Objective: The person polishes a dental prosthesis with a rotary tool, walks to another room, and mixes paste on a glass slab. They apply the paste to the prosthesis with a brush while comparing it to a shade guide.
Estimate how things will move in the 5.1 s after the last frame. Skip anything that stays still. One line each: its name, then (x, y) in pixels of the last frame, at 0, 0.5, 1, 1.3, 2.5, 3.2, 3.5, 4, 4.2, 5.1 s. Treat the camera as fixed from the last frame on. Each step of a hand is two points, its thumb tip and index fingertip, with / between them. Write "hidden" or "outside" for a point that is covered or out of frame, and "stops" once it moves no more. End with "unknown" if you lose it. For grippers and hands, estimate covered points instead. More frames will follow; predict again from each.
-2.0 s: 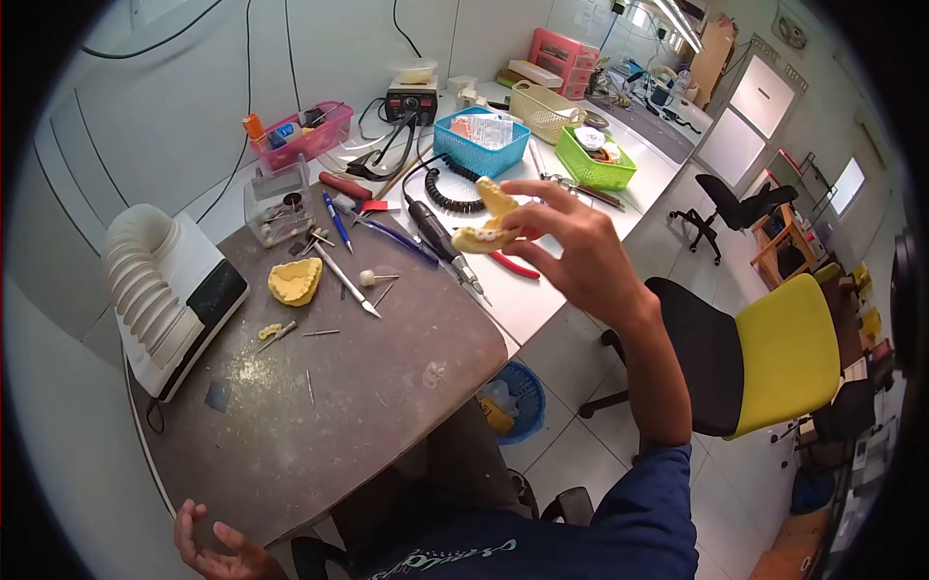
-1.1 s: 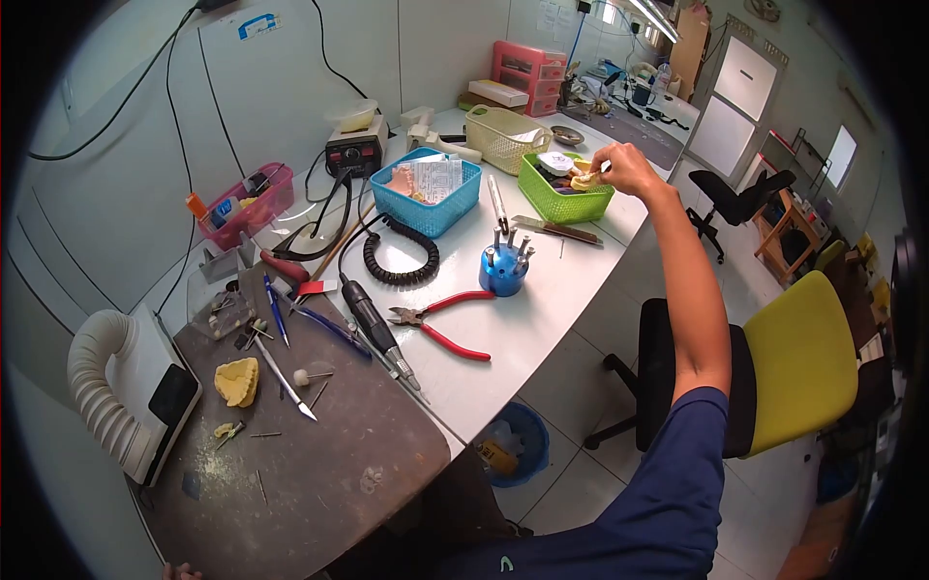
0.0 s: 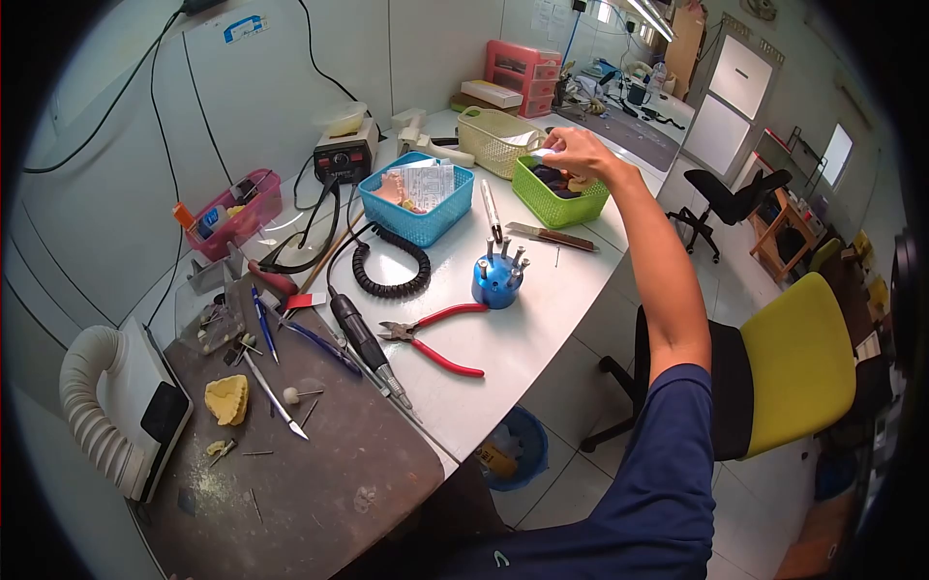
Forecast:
yellow dental cast with teeth: (578, 184) (578, 184) (577, 172) (577, 172) (556, 184) stops
small white plastic packet: (543, 152) (545, 169) stops
black rotary handpiece with coiled cord: (363, 339) (363, 339) (363, 339) (363, 339) (363, 339) (363, 339) (363, 339) (367, 337) (409, 374) (460, 549)
thin metal bur: (414, 413) (414, 413) (414, 413) (414, 413) (414, 413) (414, 413) (414, 413) (477, 469) (532, 511) (455, 501)
right hand: (546, 155)/(551, 149) (536, 153)/(540, 152) (567, 183)/(575, 151) (567, 187)/(572, 147) (496, 373)/(496, 343) outside (418, 418)/(390, 415) (384, 356)/(346, 346) (390, 403)/(358, 392) outside/(428, 556)

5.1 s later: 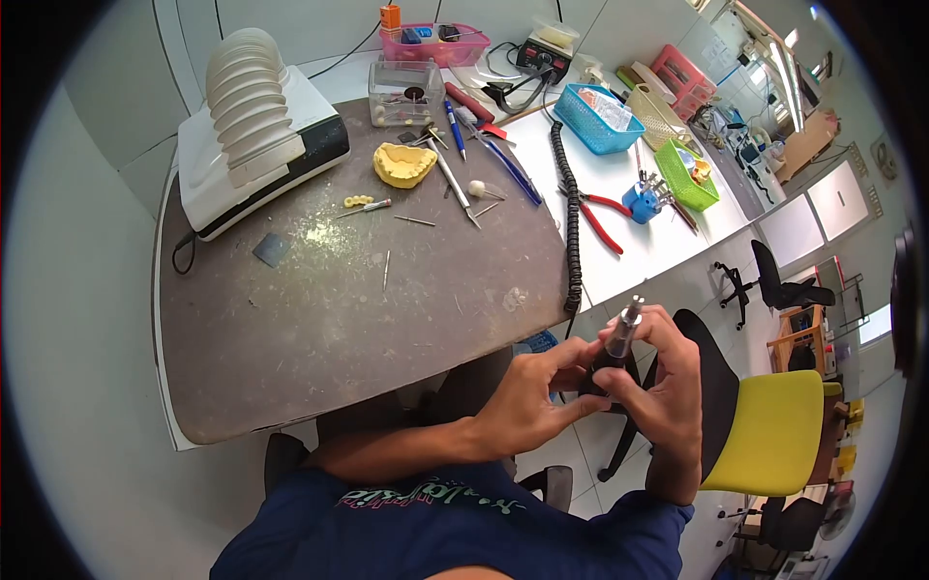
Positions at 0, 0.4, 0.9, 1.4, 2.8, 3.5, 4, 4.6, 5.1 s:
black rotary handpiece with coiled cord: (610, 357) (578, 373) (500, 389) (283, 419) (534, 278) (490, 185) (495, 246) (501, 315) (515, 327)
white fluffy polishing bur: (478, 188) (478, 188) (478, 188) (478, 188) (478, 188) (474, 191) (442, 232) (376, 281) (384, 282)
thin metal bur: (640, 300) (535, 256) (413, 215) stops
left hand: (602, 400)/(603, 355) (589, 409)/(591, 371) (521, 421)/(537, 368) (300, 460)/(294, 335) (531, 361)/(528, 325) (438, 306)/(404, 240) (439, 298)/(412, 230) (381, 283)/(372, 234) (394, 287)/(392, 236)
right hand: (592, 370)/(612, 339) (573, 233)/(545, 261) (601, 235)/(603, 193) (595, 223)/(605, 196) (495, 290)/(488, 265) (486, 191)/(501, 184) (475, 251)/(487, 222) (479, 332)/(483, 278) (490, 337)/(483, 294)

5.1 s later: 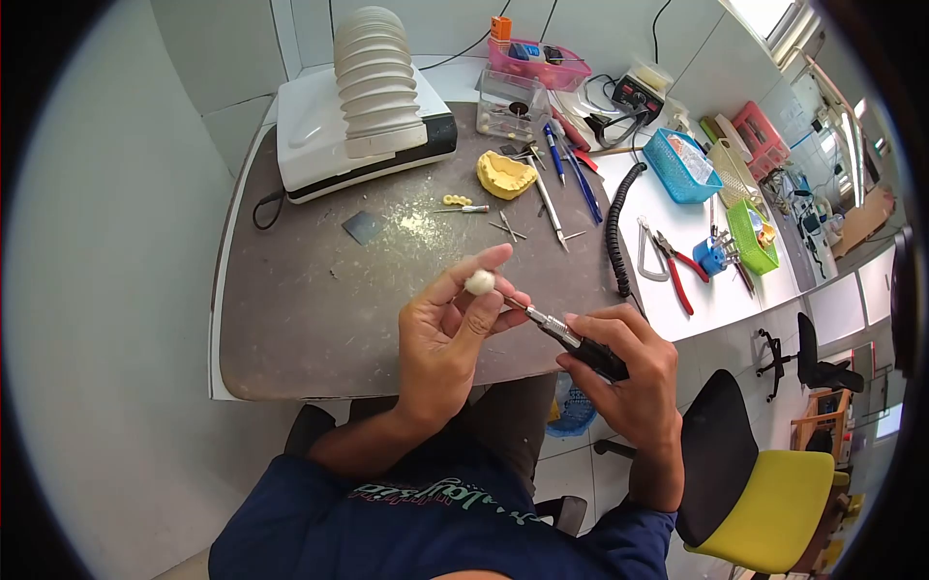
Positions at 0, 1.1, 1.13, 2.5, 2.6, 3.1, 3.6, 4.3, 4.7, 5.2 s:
black rotary handpiece with coiled cord: (589, 351) (579, 345) (577, 344) (532, 342) (530, 347) (568, 442) (590, 449) (617, 350) (628, 350) (633, 360)
white fluffy polishing bur: (482, 283) (499, 294) (498, 293) (462, 300) (456, 309) (474, 533) (462, 511) (582, 262) (591, 255) (582, 244)
small ivory dental bridge: (457, 200) (457, 200) (457, 200) (457, 200) (457, 200) (457, 200) (457, 200) (453, 198) (450, 197) (501, 269)
left hand: (496, 289)/(500, 241) (516, 308)/(519, 258) (512, 306)/(515, 257) (584, 388)/(588, 361) (584, 390)/(593, 365) (608, 430)/(635, 399) (488, 303)/(515, 266) (454, 204)/(470, 196) (450, 204)/(467, 189) (495, 270)/(517, 250)
right hand: (566, 356)/(572, 314) (576, 349)/(575, 300) (575, 351)/(573, 302) (542, 368)/(545, 322) (548, 362)/(544, 322) (557, 541)/(521, 484) (572, 490)/(509, 468) (581, 290)/(595, 273) (593, 283)/(600, 269) (602, 299)/(610, 274)

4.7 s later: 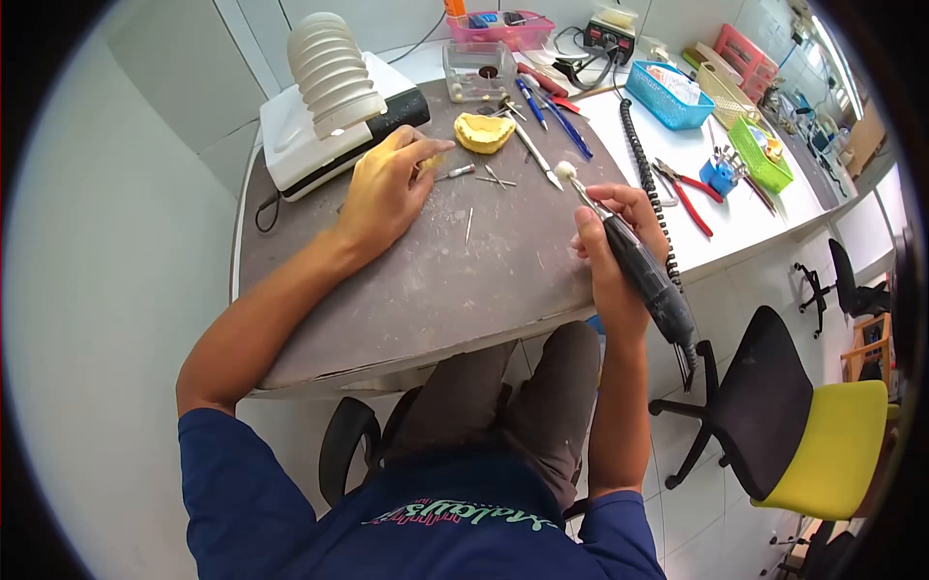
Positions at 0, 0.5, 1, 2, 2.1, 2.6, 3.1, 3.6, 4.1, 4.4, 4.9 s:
black rotary handpiece with coiled cord: (643, 275) (645, 277) (622, 284) (563, 323) (563, 316) (659, 237) (618, 174) (632, 171) stops
white fluffy polishing bur: (566, 171) (561, 169) (589, 200) (502, 229) (515, 212) (559, 247) (636, 263) (681, 238) hidden hidden hidden
small ivory dental bridge: (430, 161) (483, 209) (480, 221) (477, 226) (483, 219) (455, 210) hidden hidden hidden hidden hidden
left hand: (431, 168)/(444, 149) (474, 209)/(498, 190) (466, 218)/(495, 201) (468, 223)/(494, 212) (469, 221)/(495, 212) (462, 225)/(466, 210) (430, 240)/(467, 211) (434, 221)/(457, 184) (405, 243)/(415, 216) (408, 238)/(417, 211) (541, 221)/(544, 160)
right hand: (581, 204)/(588, 191) (590, 213)/(599, 193) (575, 226)/(597, 208) (493, 271)/(534, 246) (495, 265)/(536, 243) (637, 196)/(622, 218) (607, 171)/(627, 137) (625, 34)/(635, 48) (605, 38)/(620, 50) (648, 5)/(649, 18) (769, 378)/(762, 357)

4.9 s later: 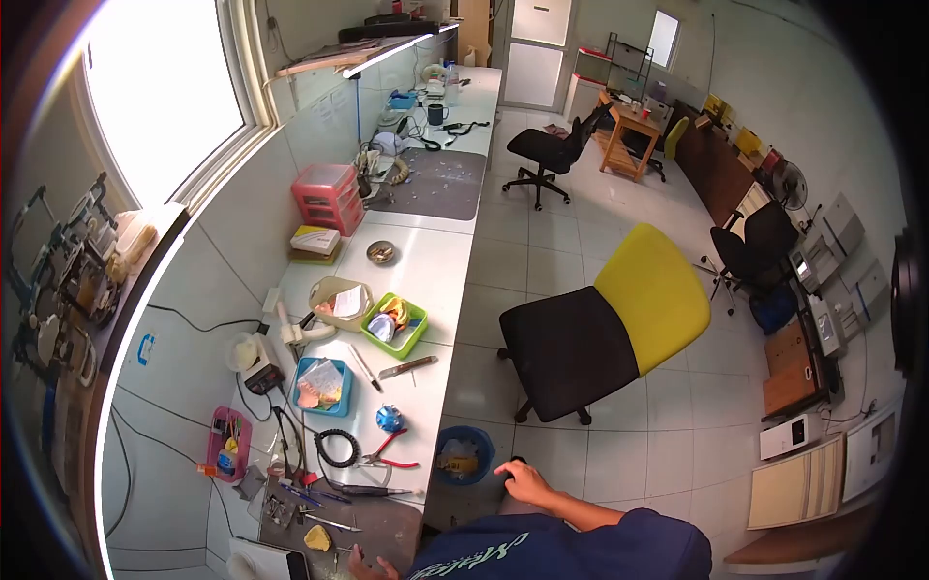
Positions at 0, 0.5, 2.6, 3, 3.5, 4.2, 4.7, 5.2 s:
left hand: (376, 554)/(351, 542) (485, 431)/(473, 411) (653, 281)/(648, 282) (647, 285)/(642, 288) (648, 219)/(643, 223) (661, 171)/(660, 173) (665, 177)/(663, 179) (670, 151)/(669, 153)
right hand: (508, 477)/(497, 469) (579, 487)/(580, 483) (725, 368)/(724, 370) (717, 300)/(716, 306) (709, 228)/(708, 228) (702, 225)/(701, 228) (716, 196)/(716, 197) (703, 197)/(703, 201)

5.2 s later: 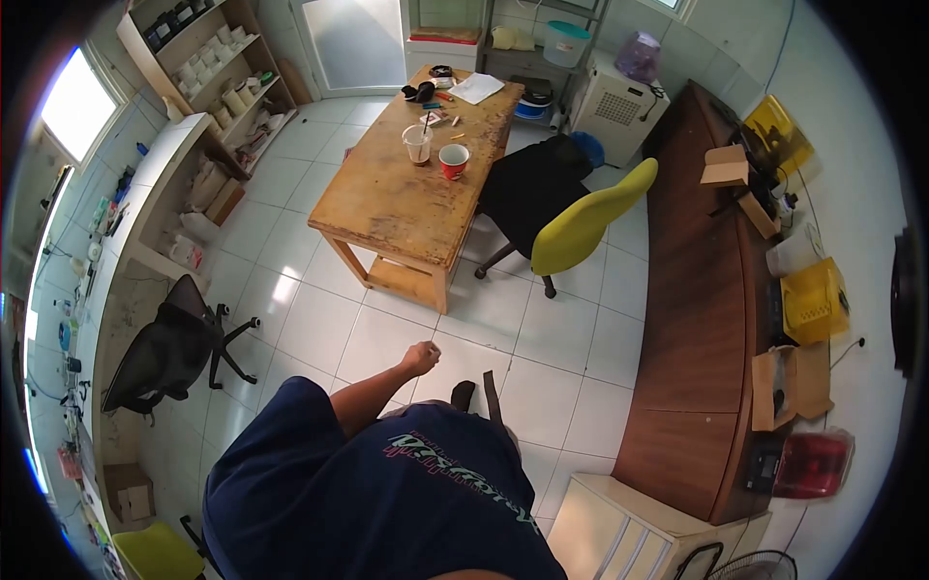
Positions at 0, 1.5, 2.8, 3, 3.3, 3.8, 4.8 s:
left hand: (438, 353)/(436, 356) (442, 364)/(443, 360) (332, 550)/(331, 547) (335, 550)/(338, 547) (338, 568)/(346, 565) outside outside
right hand: (504, 482)/(504, 481) (475, 297)/(475, 299) (239, 464)/(243, 461) (216, 514)/(220, 512) (233, 509)/(236, 504) (228, 535)/(230, 529) outside

